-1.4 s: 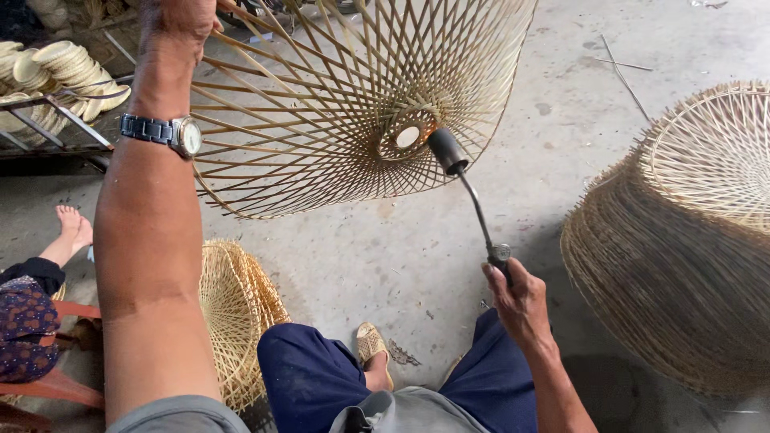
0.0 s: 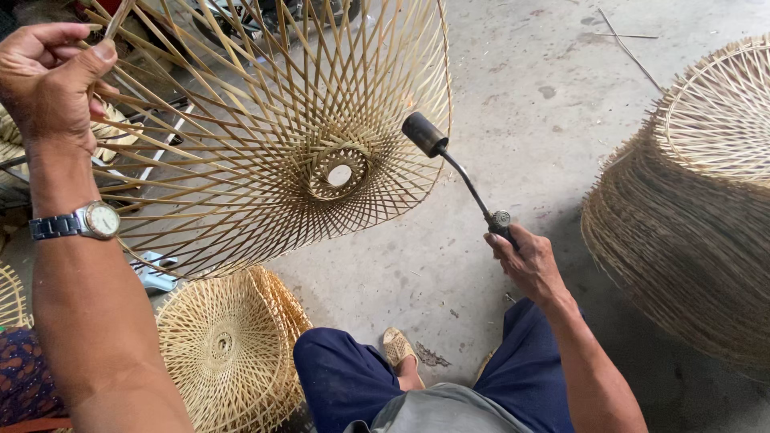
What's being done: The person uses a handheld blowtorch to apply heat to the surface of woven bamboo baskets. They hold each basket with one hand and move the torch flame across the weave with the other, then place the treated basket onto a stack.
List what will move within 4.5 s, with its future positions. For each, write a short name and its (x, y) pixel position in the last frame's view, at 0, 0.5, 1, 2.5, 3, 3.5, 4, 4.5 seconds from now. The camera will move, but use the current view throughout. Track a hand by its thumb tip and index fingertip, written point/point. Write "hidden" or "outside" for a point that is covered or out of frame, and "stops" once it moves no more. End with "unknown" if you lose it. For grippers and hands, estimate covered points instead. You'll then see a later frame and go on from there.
open-weave bamboo basket: (289, 126) (278, 144) (261, 144) (284, 139) (288, 140) (293, 145) (299, 159) (300, 161)
black handheld blowtorch: (467, 180) (453, 187) (443, 188) (484, 98) (442, 166) (432, 175) (447, 107) (481, 92)
left hand: (106, 48)/(86, 33) (87, 74)/(59, 59) (55, 94)/(38, 79) (117, 84)/(97, 70) (139, 84)/(121, 71) (150, 88)/(133, 76) (176, 103)/(162, 94) (186, 106)/(173, 101)
right hand: (491, 232)/(498, 247) (481, 242)/(489, 246) (480, 236)/(490, 250) (508, 156)/(517, 166) (484, 214)/(493, 215) (474, 224)/(492, 224) (494, 176)/(508, 182) (508, 167)/(519, 181)

